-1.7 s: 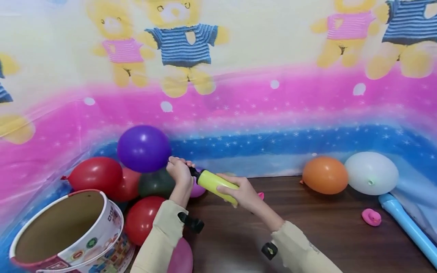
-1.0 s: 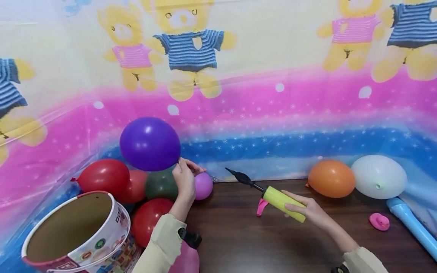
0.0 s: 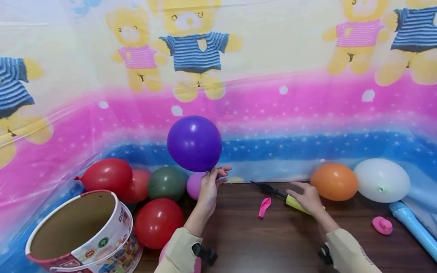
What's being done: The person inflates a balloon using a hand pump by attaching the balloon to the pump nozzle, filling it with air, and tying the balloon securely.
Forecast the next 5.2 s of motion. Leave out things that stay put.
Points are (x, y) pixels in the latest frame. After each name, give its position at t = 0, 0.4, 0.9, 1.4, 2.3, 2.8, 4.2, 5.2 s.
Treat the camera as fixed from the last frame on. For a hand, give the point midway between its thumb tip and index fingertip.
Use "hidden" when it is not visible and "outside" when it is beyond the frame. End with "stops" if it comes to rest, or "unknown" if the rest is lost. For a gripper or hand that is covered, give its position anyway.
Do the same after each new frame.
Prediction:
dark purple balloon: (195, 143) (211, 146) (208, 148) (191, 149) (235, 154) (271, 195) (258, 198) (266, 193)
left hand: (217, 169) (233, 167) (231, 162) (209, 163) (236, 182) (243, 185) (233, 177) (244, 172)
right hand: (280, 185) (228, 172) (225, 166) (227, 200) (250, 157) (243, 169) (238, 178) (249, 177)

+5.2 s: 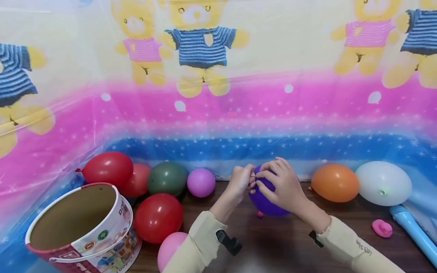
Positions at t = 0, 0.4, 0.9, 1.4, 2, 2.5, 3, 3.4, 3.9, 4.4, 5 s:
dark purple balloon: (269, 193) (273, 188) (259, 149) (258, 146) (263, 201) (254, 221) (257, 216) (256, 216) (239, 212) (200, 181) (167, 160)
left hand: (247, 171) (247, 172) (266, 174) (267, 177) (257, 167) (254, 183) (253, 178) (250, 179) (234, 174) (189, 152) (155, 135)
right hand: (252, 176) (251, 174) (273, 163) (270, 161) (255, 161) (280, 147) (255, 166) (250, 173) (265, 183) (298, 195) (302, 205)

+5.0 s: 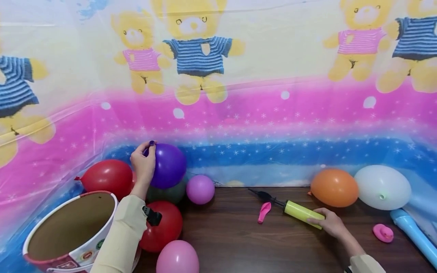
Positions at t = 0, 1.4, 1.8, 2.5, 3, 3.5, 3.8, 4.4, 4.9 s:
dark purple balloon: (166, 166) (150, 164) stops
yellow and black hand pump: (298, 212) (298, 209) (299, 210) (306, 214) (305, 213) (303, 209) (305, 202) (300, 190) (296, 191)
bright pink balloon: (264, 211) (264, 211) (264, 211) (264, 211) (265, 210) (263, 209) (250, 202) (225, 187) (222, 190)
left hand: (154, 142) (170, 155) (200, 161) (255, 204) (254, 216) (254, 211) (248, 190) (228, 175) (225, 177)
right hand: (302, 210) (303, 210) (303, 210) (304, 209) (304, 208) (305, 206) (308, 201) (304, 185) (303, 184)

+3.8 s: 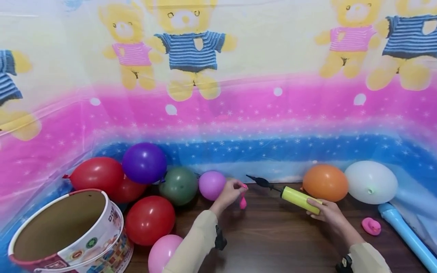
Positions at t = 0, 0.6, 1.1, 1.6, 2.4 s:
yellow and black hand pump: (296, 198) (291, 185) (290, 185) (286, 186) (268, 186)
bright pink balloon: (243, 199) (219, 184) (216, 187) (217, 186) (217, 163)
left hand: (241, 186) (221, 173) (218, 175) (223, 180) (221, 164)
right hand: (300, 197) (296, 181) (295, 180) (290, 180) (270, 186)

